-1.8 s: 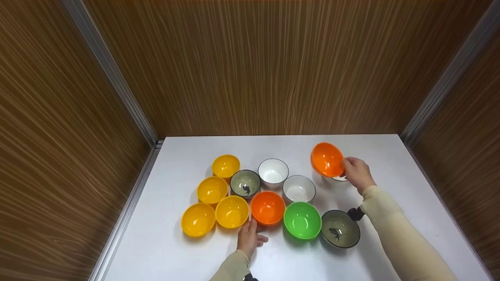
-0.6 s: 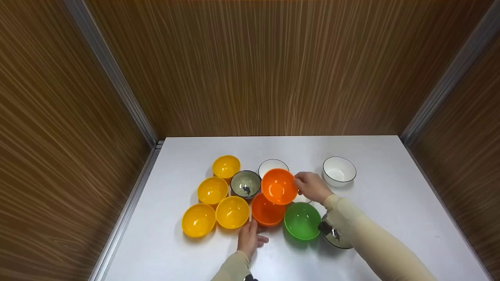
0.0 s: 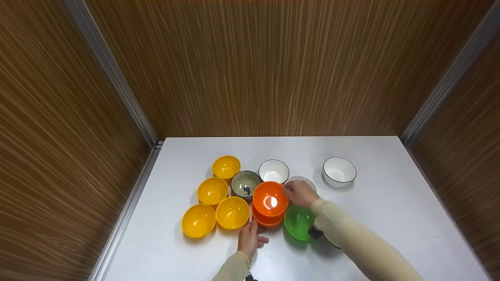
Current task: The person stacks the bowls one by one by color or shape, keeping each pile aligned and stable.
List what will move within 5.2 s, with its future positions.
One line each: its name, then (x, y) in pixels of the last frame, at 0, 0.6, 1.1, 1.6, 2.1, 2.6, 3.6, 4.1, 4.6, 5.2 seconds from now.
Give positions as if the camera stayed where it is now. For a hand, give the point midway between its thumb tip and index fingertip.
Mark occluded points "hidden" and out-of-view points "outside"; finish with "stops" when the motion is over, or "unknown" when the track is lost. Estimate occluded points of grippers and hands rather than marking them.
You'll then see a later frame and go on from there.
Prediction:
left hand: (263, 217) (262, 218) (263, 218) (262, 218) (264, 221) (260, 231) (237, 214) (234, 212) stops
right hand: (286, 188) (282, 192) (281, 194) (281, 195) (276, 190) (267, 223) (253, 230) (251, 222) (246, 220) (246, 220)

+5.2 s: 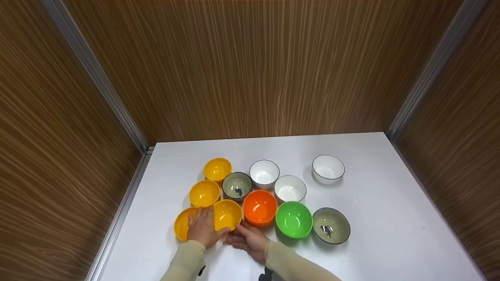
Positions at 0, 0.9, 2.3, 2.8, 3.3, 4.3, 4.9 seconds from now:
yellow plastic bowl: (187, 224) (193, 222) (193, 217) (206, 212) (219, 214) (224, 215) (225, 216)
left hand: (225, 215) (199, 218) (199, 214) (212, 209) (224, 212) (229, 212) (231, 214)

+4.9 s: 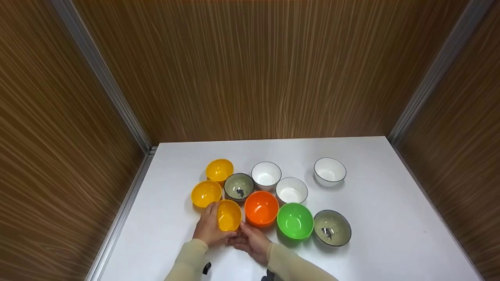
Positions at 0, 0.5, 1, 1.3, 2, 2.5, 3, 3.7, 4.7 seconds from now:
yellow plastic bowl: (207, 194) (207, 194) (207, 194) (207, 194) (207, 194) (206, 194) (207, 194) (202, 192) (217, 197)
left hand: (232, 214) (233, 213) (233, 214) (233, 212) (199, 195) (202, 200) (201, 199) (195, 196) (208, 193)

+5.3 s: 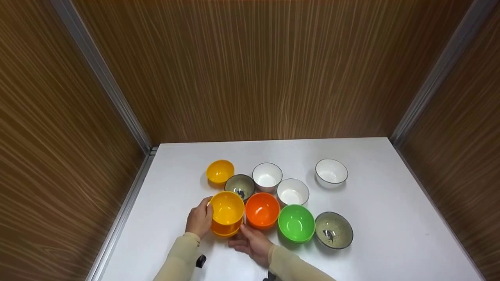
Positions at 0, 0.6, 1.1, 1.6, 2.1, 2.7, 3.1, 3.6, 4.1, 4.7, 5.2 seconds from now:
left hand: (217, 198) (218, 202) (217, 204) (217, 205) (217, 206) (217, 206) (210, 187) (208, 174) (210, 176) (216, 178) (213, 182)

